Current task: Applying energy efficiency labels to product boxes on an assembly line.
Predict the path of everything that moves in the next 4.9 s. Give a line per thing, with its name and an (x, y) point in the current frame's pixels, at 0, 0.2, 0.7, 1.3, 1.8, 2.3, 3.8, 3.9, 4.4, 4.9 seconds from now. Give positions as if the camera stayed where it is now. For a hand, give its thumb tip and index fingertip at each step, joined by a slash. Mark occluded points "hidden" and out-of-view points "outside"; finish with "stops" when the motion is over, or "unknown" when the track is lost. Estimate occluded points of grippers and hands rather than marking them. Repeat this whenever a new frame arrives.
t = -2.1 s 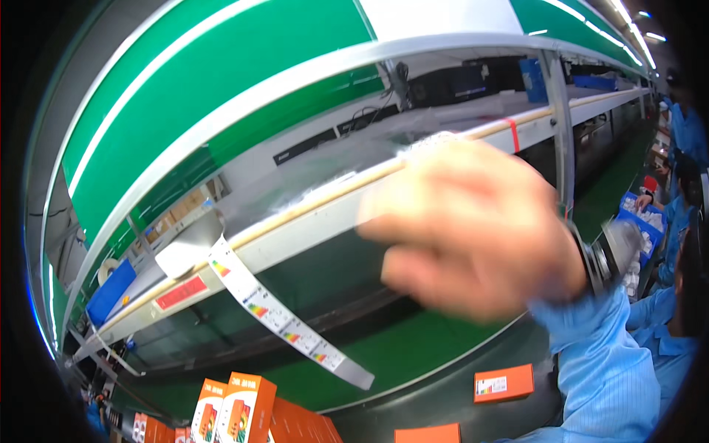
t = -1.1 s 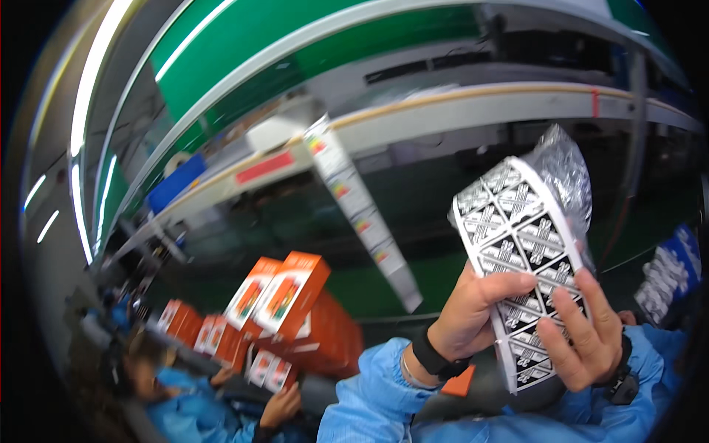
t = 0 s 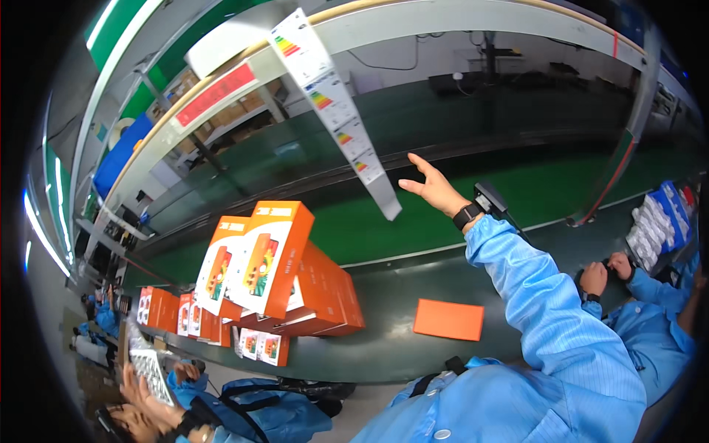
black-and-white sticker sheets in plastic bag: (148, 369) (145, 358) (127, 325) (101, 242) (101, 242) (101, 242) hidden hidden hidden hidden
long strip of energy labels: (336, 111) (323, 113) (322, 116) (376, 116) (322, 130) (316, 159) (419, 185) (409, 198) (397, 199) (414, 266)
left hand: (142, 383)/(130, 369) (139, 363)/(131, 355) (355, 247)/(291, 204) (381, 203)/(391, 210) (366, 248)/(378, 250) (401, 274)/(412, 275) (400, 368)/(402, 369) (393, 372)/(397, 372) (381, 375)/(377, 383) (394, 354)/(394, 354)
right hand: (400, 184)/(410, 156) (372, 181)/(377, 161) (365, 192)/(371, 168) (415, 237)/(410, 184) (388, 214)/(376, 168) (233, 72)/(190, 50) (487, 107)/(468, 100) (487, 95)/(464, 90) (368, 22)/(332, 78) (399, 170)/(407, 144)

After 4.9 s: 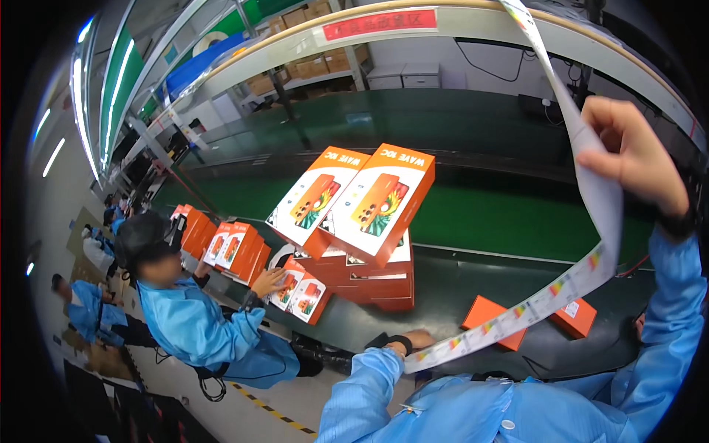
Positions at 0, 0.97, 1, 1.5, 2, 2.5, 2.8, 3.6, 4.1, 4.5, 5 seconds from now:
long strip of energy labels: (604, 227) (498, 164) (492, 165) (516, 189) (474, 198) (487, 195) (478, 192) (468, 188) (453, 216) (461, 236) (470, 239)
energy label sticker: hidden hidden hidden hidden hidden hidden hidden hidden (461, 296) (485, 324) (497, 325)
left hand: (434, 343)/(431, 343) (493, 271)/(444, 247) (491, 264)/(440, 240) (466, 343)/(468, 336) (442, 341)/(443, 342) (477, 285)/(483, 288) (466, 249)/(473, 254) (462, 248)/(472, 253) (433, 241)/(445, 246) (466, 285)/(475, 286) (475, 292)/(481, 293)
right hand: (580, 161)/(588, 145) (494, 169)/(488, 157) (486, 177)/(479, 168) (503, 189)/(492, 187) (493, 203)/(491, 215) (461, 330)/(453, 311) (459, 345)/(450, 342) (492, 312)/(491, 301) (481, 345)/(475, 337) (509, 343)/(500, 323) (502, 316)/(498, 295)

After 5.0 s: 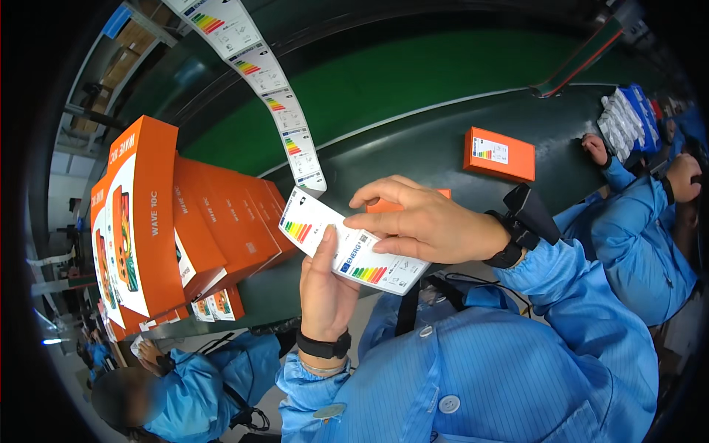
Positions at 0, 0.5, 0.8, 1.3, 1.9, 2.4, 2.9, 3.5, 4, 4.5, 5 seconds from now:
long strip of energy labels: (297, 150) (295, 162) (304, 162) (305, 159) (309, 165) (341, 168) (319, 166) stops
energy label sticker: (380, 261) (384, 265) (385, 266) (386, 259) (407, 257) (384, 275) (414, 229) (393, 210) stops
left hand: (322, 232)/(340, 219) (329, 236)/(353, 220) (329, 235)/(356, 221) (330, 235)/(354, 223) (351, 278)/(322, 264) (382, 292)/(377, 289) (364, 251)/(345, 232) (376, 236)/(366, 220) (377, 237)/(368, 221) unknown
right hand: (380, 249)/(354, 225) (374, 249)/(354, 236) (373, 245)/(352, 232) (383, 251)/(371, 242) (423, 265)/(408, 258) (399, 288)/(381, 266) (435, 222)/(435, 221) (406, 206)/(409, 205) stops

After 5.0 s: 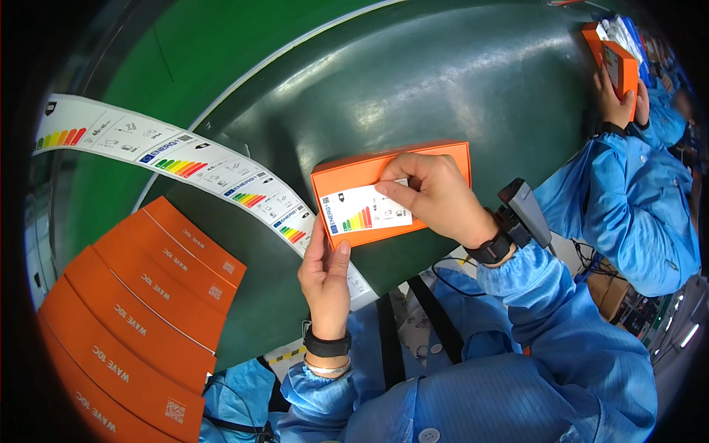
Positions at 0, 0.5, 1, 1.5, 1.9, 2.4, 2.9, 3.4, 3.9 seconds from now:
orange phone box: (390, 193) (396, 191) (403, 192) (518, 125) (586, 66) hidden hidden hidden hidden
energy label sticker: (366, 207) (371, 208) (388, 209) (521, 118) (594, 52) hidden hidden hidden hidden
stack of orange phone boxes: (111, 360) (111, 360) (111, 360) (111, 360) (111, 360) hidden (82, 370) (83, 351) (361, 332)
left hand: (345, 242)/(322, 214) (342, 240)/(321, 214) (340, 240)/(318, 205) (367, 253)/(329, 215) unknown
right hand: (383, 185)/(385, 183) (383, 187)/(399, 168) (397, 242)/(393, 178) (485, 163)/(506, 110) (546, 77)/(569, 59) unknown

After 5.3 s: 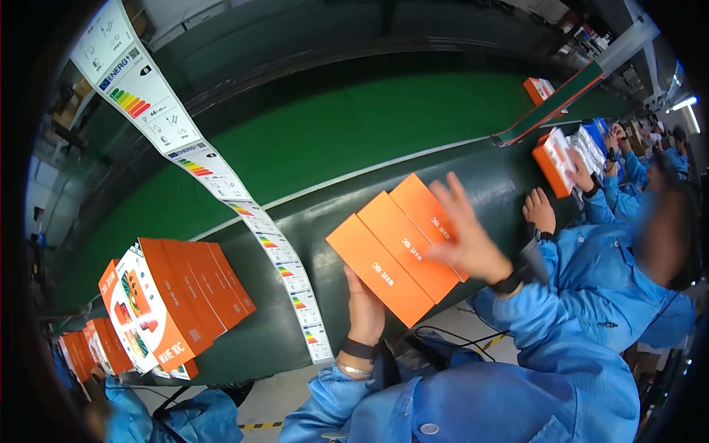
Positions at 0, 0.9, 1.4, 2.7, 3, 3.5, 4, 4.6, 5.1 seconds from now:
long strip of energy labels: (227, 188) (227, 188) (227, 188) (227, 188) (227, 188) (227, 188) (227, 188) (213, 214) (242, 283)
stack of orange phone boxes: (397, 249) (393, 243) (383, 252) (350, 273) (364, 271) (377, 260) (369, 265) stops
energy label sticker: hidden hidden hidden hidden hidden hidden hidden (319, 366) (313, 394)
left hand: (342, 269)/(366, 252) (367, 278)/(386, 269) (361, 288)/(377, 276) (338, 225)/(345, 231) (283, 186)/(295, 189) (305, 277)/(324, 262) (299, 288)/(295, 277) (291, 336)/(292, 324) (278, 355)/(285, 345)
right hand: (420, 262)/(427, 193) (385, 286)/(375, 214) (382, 298)/(366, 237) (386, 321)/(370, 313) (407, 328)/(397, 322) (423, 207)/(393, 223) (448, 217)/(427, 215) (349, 361)/(345, 344) (331, 392)/(312, 376)

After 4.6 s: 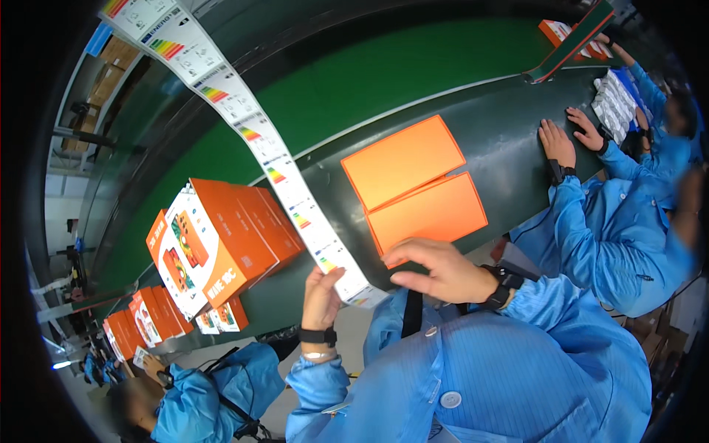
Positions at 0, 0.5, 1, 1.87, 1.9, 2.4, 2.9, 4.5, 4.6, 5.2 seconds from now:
long strip of energy labels: (264, 144) (298, 177) (282, 164) (325, 117) stops
energy label sticker: (368, 298) (361, 317) (378, 315) (394, 280) (399, 277) (410, 232) (388, 178) hidden (385, 184) (383, 183)
left hand: (341, 268)/(341, 257) (327, 279)/(334, 269) (350, 279)/(356, 265) (372, 284)/(363, 272) (375, 285)/(367, 276) (383, 258)/(378, 252) (378, 216)/(351, 198) (380, 215)/(358, 198) unknown
right hand: (398, 280)/(393, 262) (379, 313)/(361, 294) (390, 307)/(379, 297) (397, 271)/(367, 249) (397, 273)/(368, 246) (440, 210)/(436, 203) (403, 161)/(404, 162) unknown

